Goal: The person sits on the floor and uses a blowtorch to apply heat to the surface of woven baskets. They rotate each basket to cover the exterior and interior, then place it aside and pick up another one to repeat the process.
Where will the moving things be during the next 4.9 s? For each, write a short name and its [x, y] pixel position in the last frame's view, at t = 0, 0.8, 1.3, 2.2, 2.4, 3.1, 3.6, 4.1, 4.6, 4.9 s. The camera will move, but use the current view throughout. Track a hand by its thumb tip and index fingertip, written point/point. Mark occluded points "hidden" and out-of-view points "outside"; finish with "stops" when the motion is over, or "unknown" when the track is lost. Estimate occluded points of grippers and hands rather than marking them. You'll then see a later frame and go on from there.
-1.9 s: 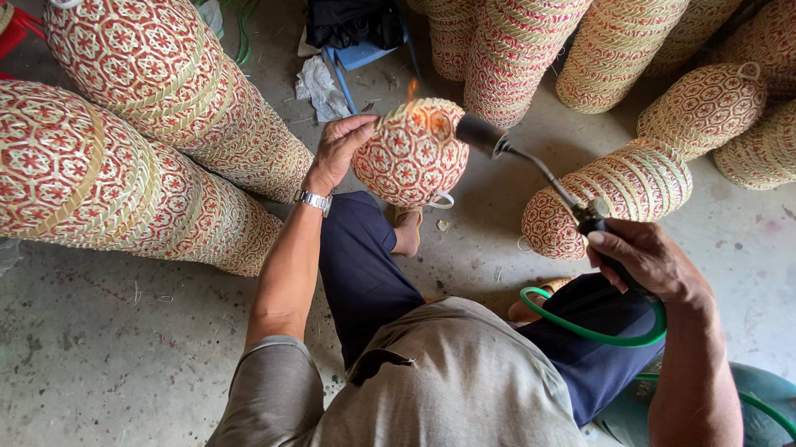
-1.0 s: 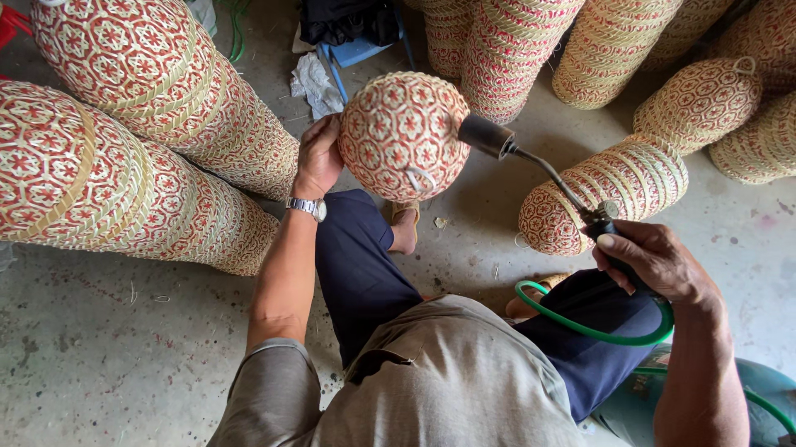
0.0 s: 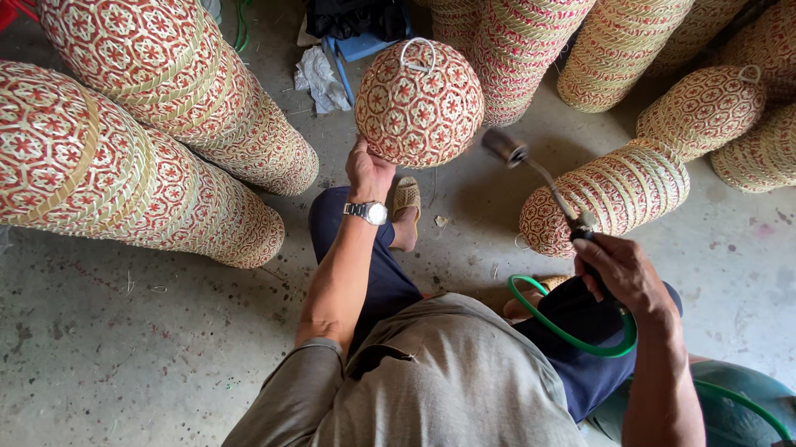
gas blowtorch with green hose: [561, 202] [575, 181] [548, 182] [652, 246] [662, 249] [706, 289] [788, 282] outside outside [788, 274]
red-patterned woven basket: [419, 103] [425, 104] [394, 98] [288, 268] [287, 261] [300, 282] stops
red-patterned woven basket: [549, 223] [549, 223] [549, 223] [549, 223] [549, 223] [549, 223] [549, 223] [558, 227] [525, 241] [492, 252]
left hand: [360, 132]/[371, 120] [378, 119]/[384, 110] [337, 123]/[337, 113] [277, 276]/[259, 287] [299, 268]/[277, 271] [364, 174]/[353, 160] [542, 231]/[531, 224] [576, 229]/[592, 189] [519, 250]/[519, 241] [504, 252]/[494, 250]
right hand: [580, 245]/[580, 269] [585, 223]/[585, 249] [573, 231]/[572, 246] [615, 216]/[617, 220] [621, 227]/[624, 231] [676, 305]/[679, 300] [726, 311]/[723, 299] [736, 305]/[733, 292] [732, 304]/[728, 291] [718, 311]/[716, 297]

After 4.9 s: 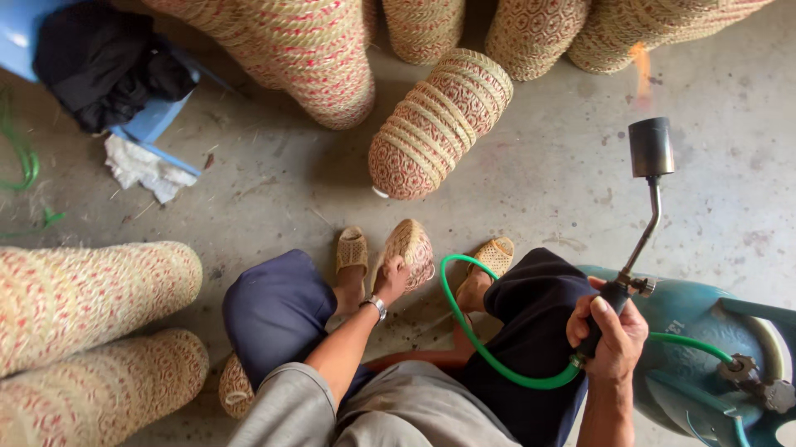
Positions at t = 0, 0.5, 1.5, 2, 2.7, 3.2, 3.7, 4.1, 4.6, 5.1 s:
gas blowtorch with green hose: [644, 237] [521, 304] [445, 344] [441, 347] [439, 346] [438, 330] [451, 328] [437, 333] [421, 339] [420, 338]
red-patterned woven basket: [405, 257] [351, 230] [267, 247] [258, 239] [242, 204] [246, 185] [262, 228] [290, 238] [275, 216] [260, 202]
left hand: [410, 265]/[400, 267] [320, 267]/[314, 253] [154, 296]/[147, 285] [171, 299]/[144, 272] [162, 283]/[194, 249] [176, 287]/[201, 249] [135, 295]/[170, 296] [228, 313]/[246, 295] [275, 300]/[270, 277] [220, 276]/[223, 258]
right hand: [598, 301]/[593, 281] [526, 362]/[516, 348] [472, 404]/[482, 403] [477, 405]/[489, 405] [470, 401]/[482, 402] [464, 390]/[477, 395] [483, 385]/[499, 399] [466, 385]/[490, 393] [453, 394]/[472, 392] [453, 394]/[470, 395]

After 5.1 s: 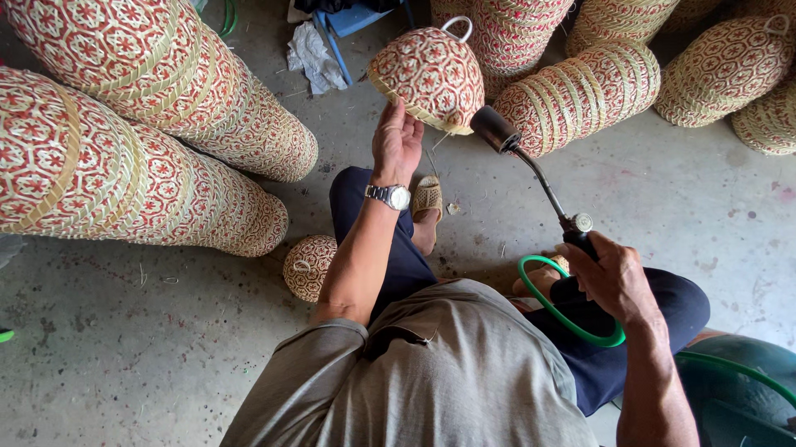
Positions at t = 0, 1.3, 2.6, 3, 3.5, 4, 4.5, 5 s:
gas blowtorch with green hose: [550, 194] [603, 177] [615, 146] [616, 130] [608, 126] [510, 186] [553, 171] [525, 148]
red-patterned woven basket: [429, 79] [460, 111] [470, 93] [510, 141] [518, 213] [480, 150] [469, 140] [460, 125]
left hand: [395, 102]/[399, 92] [423, 117]/[432, 110] [464, 180]/[469, 168] [518, 223]/[530, 200] [455, 192]/[464, 169] [443, 182]/[437, 173] [435, 183]/[418, 159] [430, 174]/[410, 149]
right hand: [561, 250]/[571, 264] [616, 230]/[622, 256] [589, 194]/[594, 210] [566, 183]/[577, 189] [589, 191]/[599, 190] [541, 232]/[551, 227] [551, 225]/[566, 228] [541, 205]/[557, 208]

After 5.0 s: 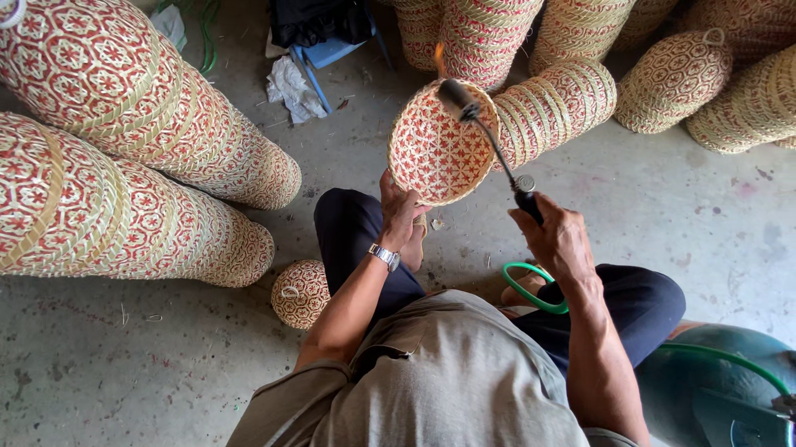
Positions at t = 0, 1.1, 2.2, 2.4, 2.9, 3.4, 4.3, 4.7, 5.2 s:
gas blowtorch with green hose: [502, 161] [537, 193] [488, 200] [513, 155] [524, 165] [586, 174] [587, 182] [559, 178] [571, 175]
red-patterned woven basket: [443, 142] [424, 99] [443, 112] [447, 125] [459, 127] [418, 120] [288, 156] [309, 214] [295, 217]
left hand: [415, 189]/[395, 165] [408, 164]/[390, 147] [416, 175]/[396, 145] [419, 183]/[402, 153] [426, 184]/[410, 152] [392, 176]/[393, 161] [277, 200]/[242, 182] [321, 245]/[309, 234] [271, 220]/[273, 217]
right hand: [519, 215]/[535, 218] [543, 249]/[547, 251] [513, 240]/[519, 231] [524, 213]/[536, 208] [531, 225]/[542, 223] [591, 237]/[595, 244] [583, 236]/[581, 250] [561, 233]/[560, 249] [572, 232]/[570, 248]

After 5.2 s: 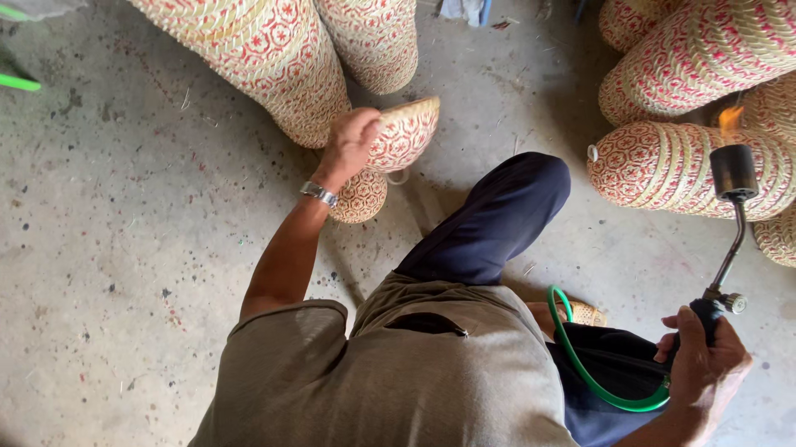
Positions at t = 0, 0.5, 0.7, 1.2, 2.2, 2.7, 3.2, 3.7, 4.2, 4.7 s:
gas blowtorch with green hose: [729, 257] [743, 260] [710, 251] [682, 239] [710, 333] [751, 353] [748, 348] [745, 343] [741, 337] outside
red-patterned woven basket: [400, 134] [457, 67] [480, 93] [503, 96] [323, 170] [348, 166] [348, 173] [349, 168] [367, 173] [367, 173]
left hand: [379, 124]/[379, 122] [366, 77]/[394, 61] [393, 57]/[424, 45] [417, 38]/[450, 31] [288, 207]/[301, 193] [360, 187]/[331, 184] [342, 182]/[343, 186] [342, 177]/[342, 168] [428, 125]/[424, 111] [631, 158]/[649, 137]
right hand: [687, 310]/[670, 323] [695, 315]/[682, 322] [685, 316]/[673, 320] [668, 306]/[665, 311] [711, 294]/[700, 307] [716, 307]/[714, 321] [713, 292]/[708, 305] [686, 279]/[684, 284] [718, 333]/[714, 337] outside/[793, 315]

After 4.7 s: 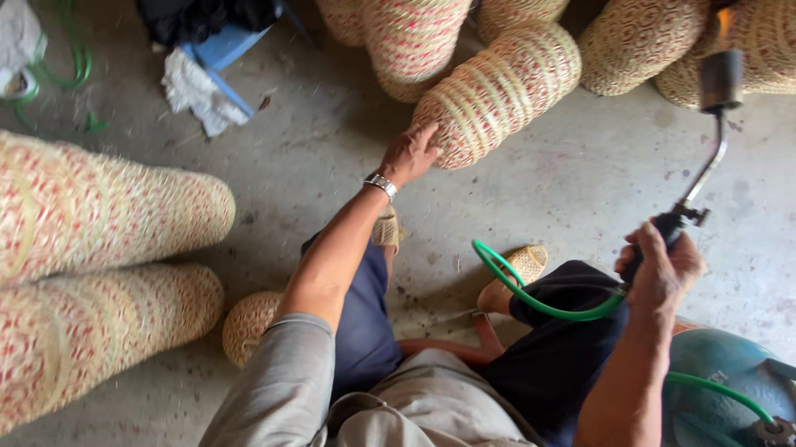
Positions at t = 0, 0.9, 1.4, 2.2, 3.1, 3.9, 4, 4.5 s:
gas blowtorch with green hose: [700, 178] [661, 129] [675, 137] [674, 143] [654, 192] [542, 292] [543, 285] [530, 288]
long stack of nested woven baskets: [496, 96] [486, 98] [668, 240] stops
short stack of nested woven baskets: hidden [445, 128] [469, 156] [443, 184] [422, 217] stops
red-patterned woven basket: hidden hidden [496, 144] [456, 167] [452, 147] [320, 180] [318, 177] [304, 141]
left hand: [436, 147]/[434, 120] [468, 157]/[480, 119] [479, 199]/[500, 180] [453, 203]/[448, 206] [423, 157]/[416, 151] [189, 177]/[229, 163] [182, 179]/[218, 152] [198, 173]/[223, 139]
right hand: [647, 226]/[647, 231] [623, 178]/[620, 192] [634, 181]/[632, 195] [637, 187]/[632, 197] [636, 242]/[624, 262] [577, 349]/[579, 364] [573, 349]/[576, 363] [558, 351]/[562, 364]

